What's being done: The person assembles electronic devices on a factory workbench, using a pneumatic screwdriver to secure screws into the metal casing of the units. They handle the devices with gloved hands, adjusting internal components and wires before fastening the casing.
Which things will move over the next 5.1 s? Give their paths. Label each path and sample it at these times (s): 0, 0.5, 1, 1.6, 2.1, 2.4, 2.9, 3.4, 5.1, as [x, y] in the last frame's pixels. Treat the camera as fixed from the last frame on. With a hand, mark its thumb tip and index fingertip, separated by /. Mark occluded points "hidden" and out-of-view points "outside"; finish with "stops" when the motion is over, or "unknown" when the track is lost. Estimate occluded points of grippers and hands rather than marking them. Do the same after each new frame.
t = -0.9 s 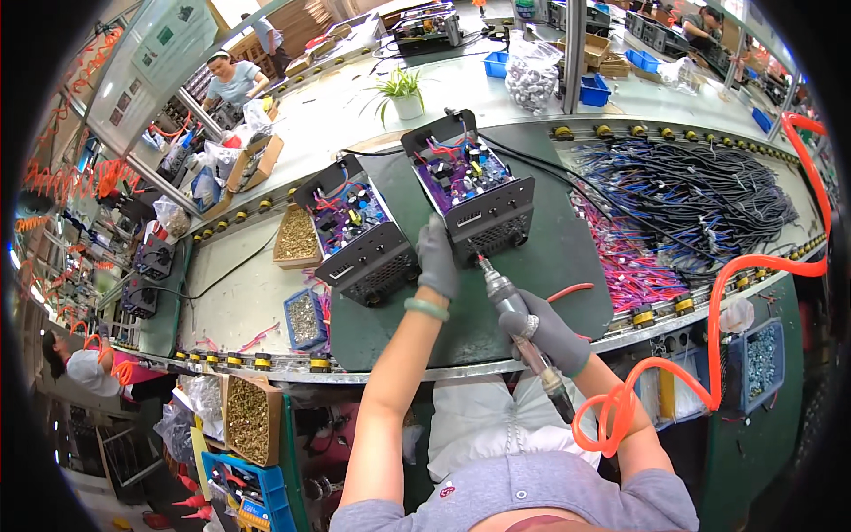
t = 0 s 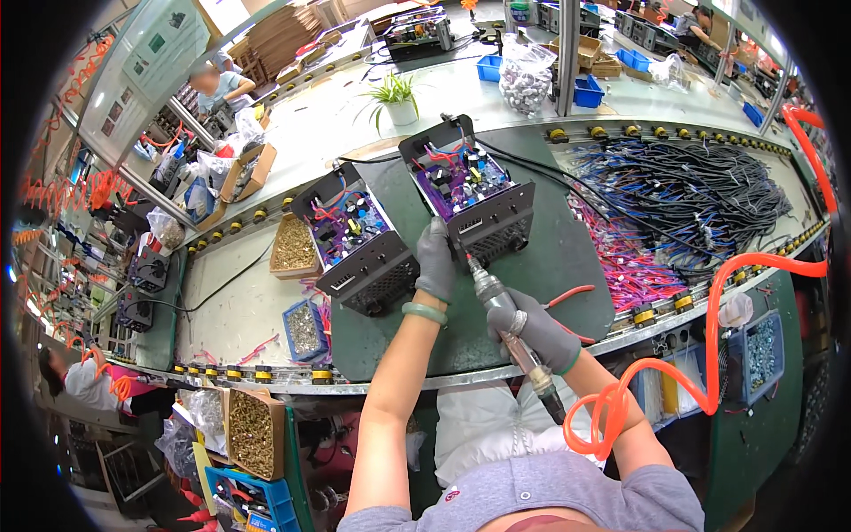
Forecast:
pneumatic screwdriver with orange coiled hose: [516, 338] [528, 348] [539, 390] [540, 387] [540, 385] [553, 373] [562, 325] [564, 309] [518, 381]
small screw: hidden hidden hidden hidden [469, 315] [487, 304] [525, 241] hidden hidden
left hand: [435, 218]/[452, 218] [432, 209]/[450, 206] [433, 330]/[427, 324] [436, 309]/[442, 305] [458, 301]/[464, 309] [483, 287]/[483, 297] [499, 202]/[485, 176] [511, 198]/[500, 193] [424, 340]/[433, 335]
right hand: [492, 315]/[488, 308] [505, 342]/[500, 331] [518, 392]/[511, 372] [525, 400]/[511, 372] [528, 403]/[510, 370] [531, 388]/[532, 347] [547, 305]/[537, 293] [547, 284]/[541, 285] [491, 379]/[492, 372]

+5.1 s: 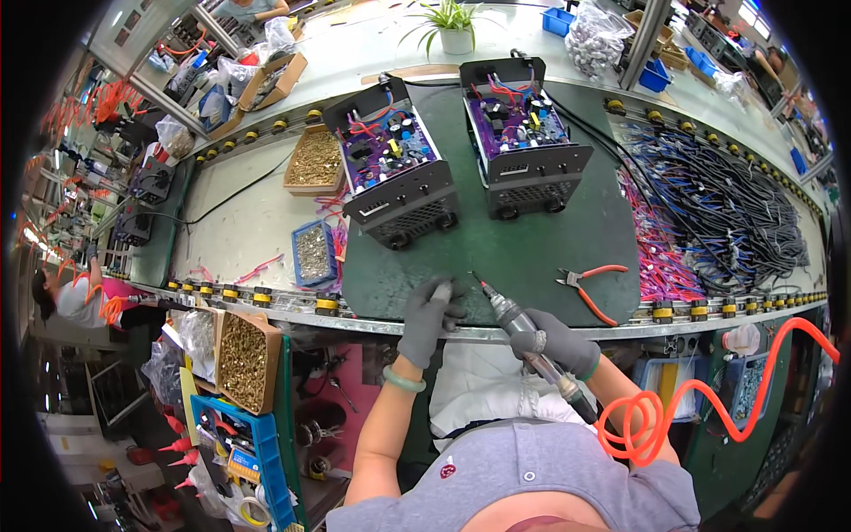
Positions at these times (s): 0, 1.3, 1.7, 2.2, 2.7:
pneumatic screwdriver with orange coiled hose: [537, 348] [745, 389] stops
green work board: [488, 229] [488, 229] [488, 229] [529, 197] [444, 184]
left hand: [447, 285]/[456, 281] [363, 193]/[360, 182] [608, 228]/[621, 212] [629, 240]/[617, 232] [539, 231]/[520, 229]
right hand: [513, 342]/[512, 334] [753, 383]/[747, 384] [582, 285]/[603, 247] [544, 322]/[557, 277] [606, 312]/[608, 297]

